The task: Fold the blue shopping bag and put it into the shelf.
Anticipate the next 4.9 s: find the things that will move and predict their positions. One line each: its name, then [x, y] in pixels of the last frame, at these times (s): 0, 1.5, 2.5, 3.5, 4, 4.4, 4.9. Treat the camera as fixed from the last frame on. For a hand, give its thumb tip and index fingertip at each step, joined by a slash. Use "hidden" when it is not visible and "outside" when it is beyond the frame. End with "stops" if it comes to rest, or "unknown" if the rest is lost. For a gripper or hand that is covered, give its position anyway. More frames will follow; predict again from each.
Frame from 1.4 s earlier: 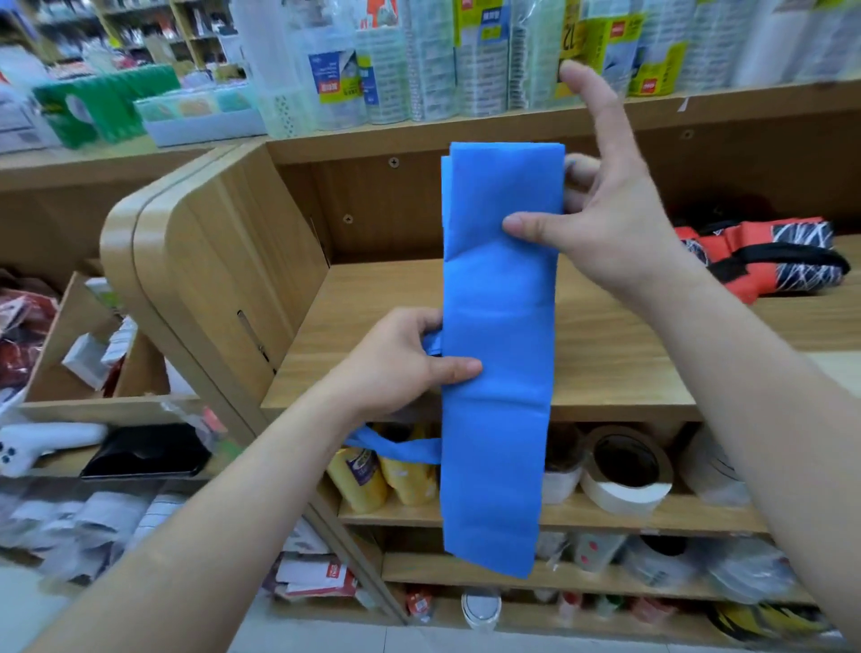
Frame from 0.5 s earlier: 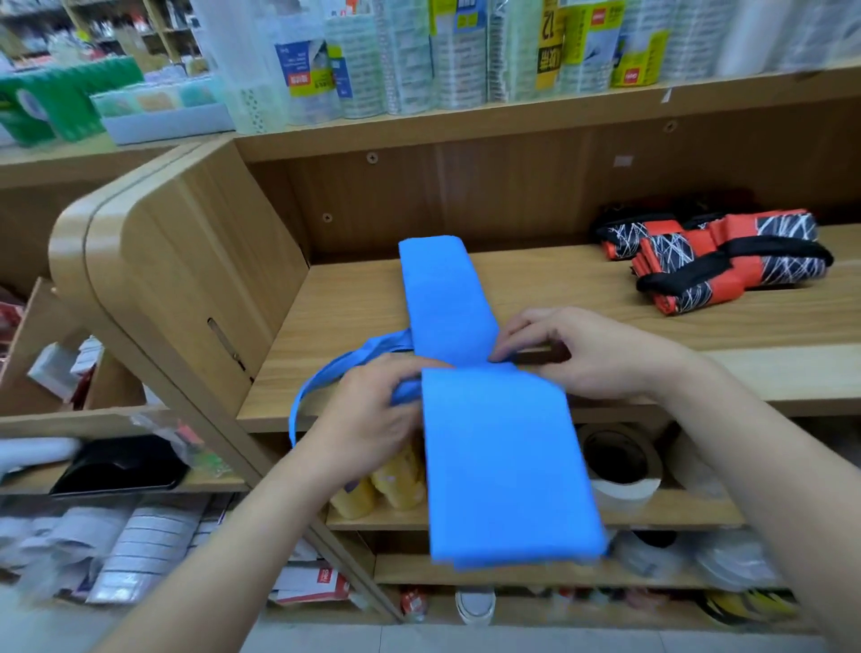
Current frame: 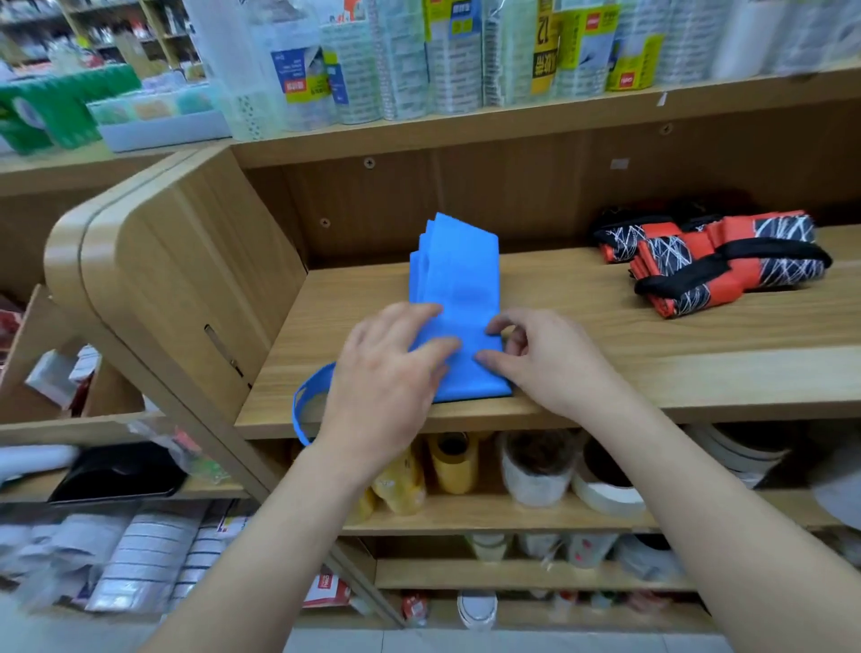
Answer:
light blue shopping bag: [457, 312] [456, 358] [551, 352] [591, 378] [594, 380] [575, 403] [654, 433]
left hand: [449, 363]/[449, 331] [470, 336]/[456, 325] [439, 348]/[432, 320] [447, 402]/[445, 376] [373, 275]/[403, 291] [444, 282]/[491, 237] [495, 359]/[516, 314]
right hand: [473, 352]/[483, 331] [493, 283]/[462, 292] [538, 307]/[543, 313] [554, 363]/[566, 368] [561, 353]/[526, 287] [525, 365]/[472, 351] [564, 409]/[543, 432]

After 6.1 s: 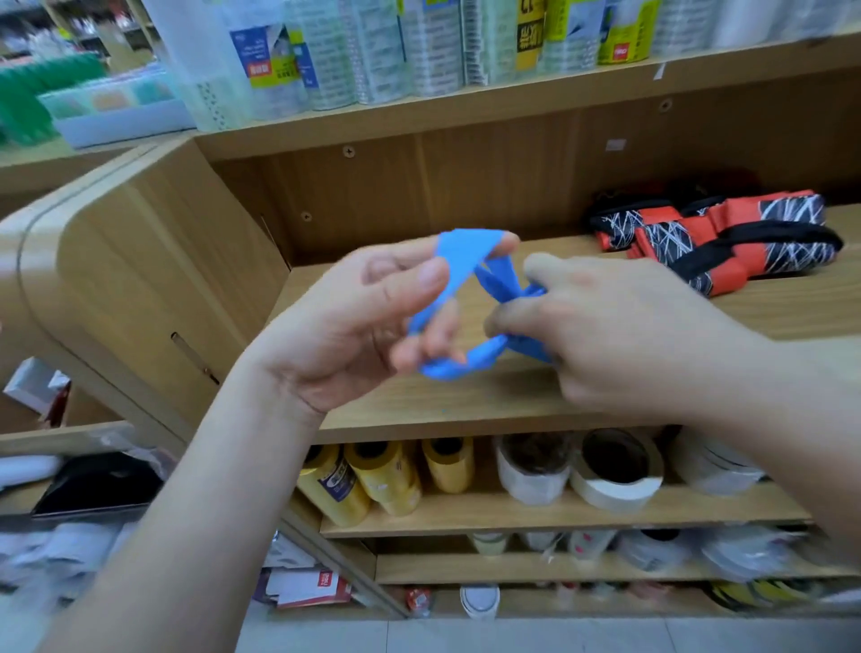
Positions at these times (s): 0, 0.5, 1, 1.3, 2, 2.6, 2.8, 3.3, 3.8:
light blue shopping bag: [518, 316] [569, 370] [621, 359] [616, 346] [553, 322] [563, 282] [538, 276] [523, 289] [568, 300]
left hand: [467, 279]/[515, 265] [412, 265]/[422, 269] [504, 368]/[506, 350] [473, 251]/[501, 245] [527, 352]/[522, 298] [537, 327]/[528, 295] [531, 342]/[533, 316] [521, 291]/[500, 231] [552, 277]/[560, 264]

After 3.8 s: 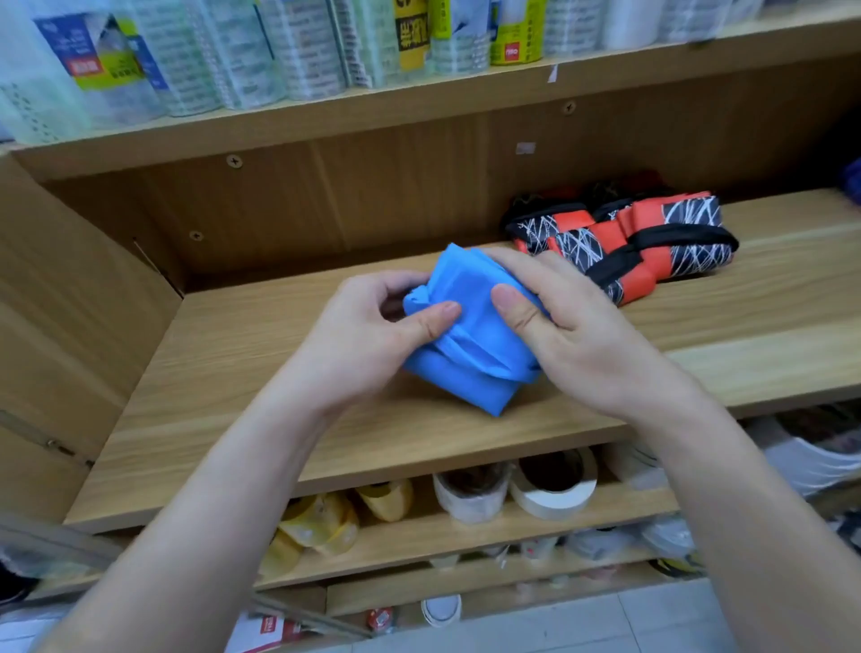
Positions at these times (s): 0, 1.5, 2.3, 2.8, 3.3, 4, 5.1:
light blue shopping bag: [474, 327] [463, 245] stops
left hand: [457, 302]/[465, 286] [495, 338]/[507, 333] outside outside outside outside outside
right hand: [494, 287]/[469, 258] [684, 355]/[668, 325] outside outside outside outside outside

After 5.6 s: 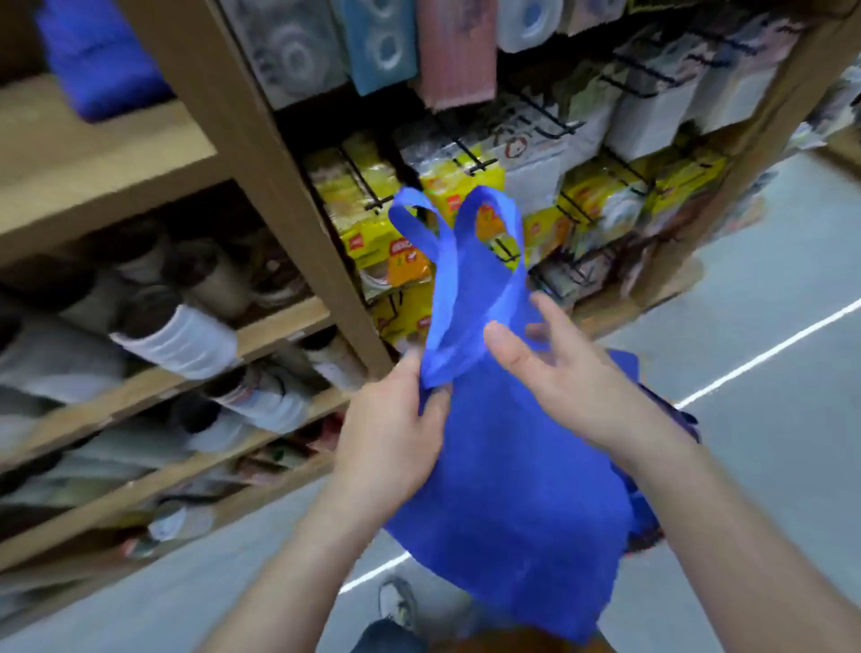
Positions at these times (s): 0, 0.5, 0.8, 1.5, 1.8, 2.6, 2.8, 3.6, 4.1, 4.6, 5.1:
dark blue shopping bag: [511, 471] [259, 551] [7, 636] outside outside outside outside outside outside outside outside
left hand: [442, 378]/[436, 383] [125, 649]/[89, 529] outside outside outside outside outside outside outside outside outside
right hand: [471, 333]/[485, 302] [123, 589]/[133, 602] outside outside outside outside outside outside outside outside outside

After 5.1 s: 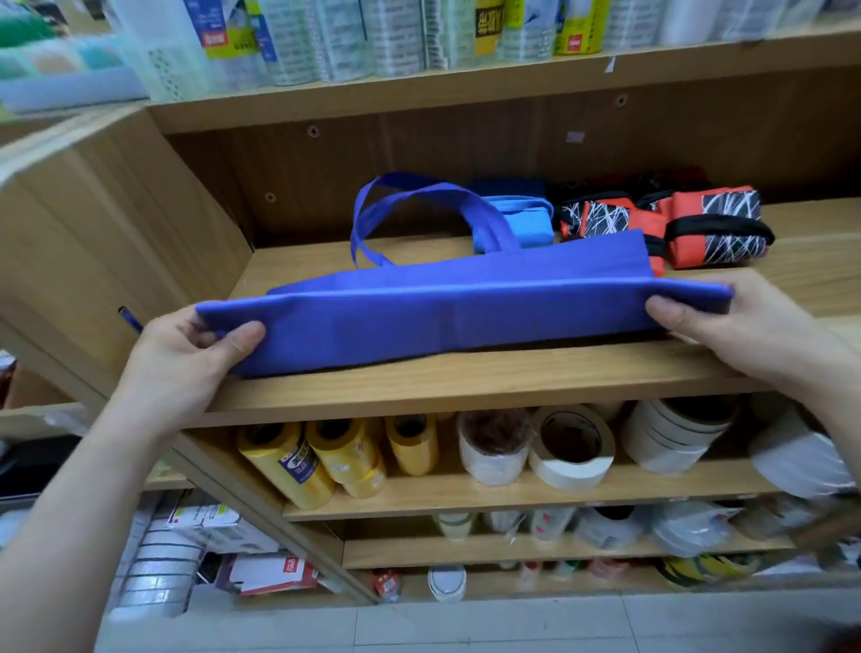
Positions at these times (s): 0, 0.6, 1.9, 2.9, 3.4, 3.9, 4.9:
dark blue shopping bag: [457, 312] [462, 329] [419, 379] [417, 279] [420, 312] [429, 347] [400, 313]
left hand: [260, 325]/[263, 325] [340, 351]/[357, 320] [391, 340]/[402, 318] [378, 348]/[395, 367] [405, 388]/[412, 337] [370, 413]/[420, 379] [401, 327]/[386, 318]
right hand: [640, 297]/[629, 305] [614, 292]/[649, 292] [469, 258]/[501, 120] [440, 319]/[479, 370] [434, 350]/[448, 287] [402, 275]/[438, 227] [449, 242]/[432, 255]

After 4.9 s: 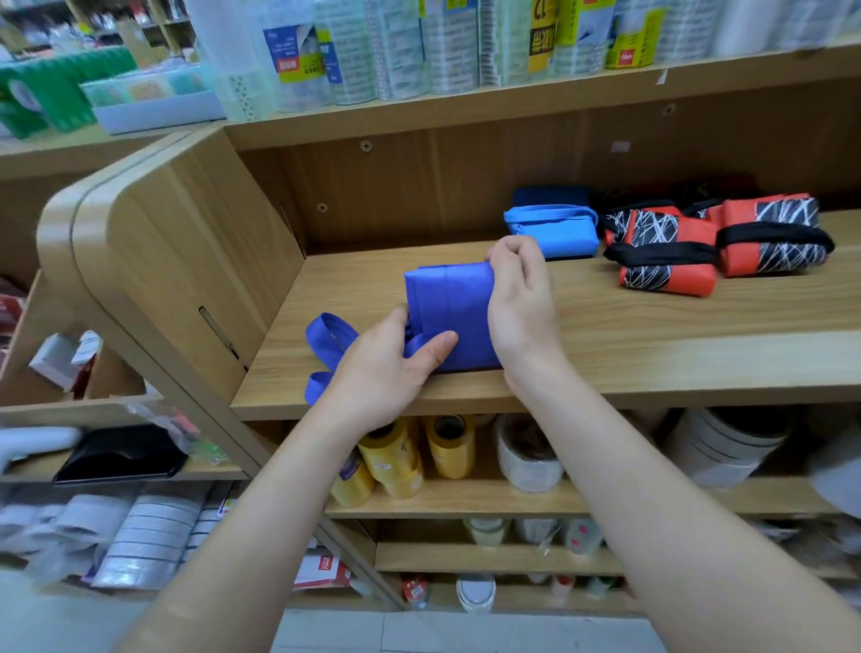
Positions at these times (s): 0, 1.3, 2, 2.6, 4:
dark blue shopping bag: [452, 316] [589, 335] [641, 346] [582, 371] [742, 441]
left hand: [453, 329]/[436, 321] [366, 340]/[360, 331] [425, 464]/[412, 449] [425, 227]/[508, 237] [492, 283]/[447, 317]
right hand: [501, 248]/[484, 261] [557, 350]/[578, 310] [595, 320]/[598, 310] [529, 362]/[460, 304] [653, 414]/[570, 396]

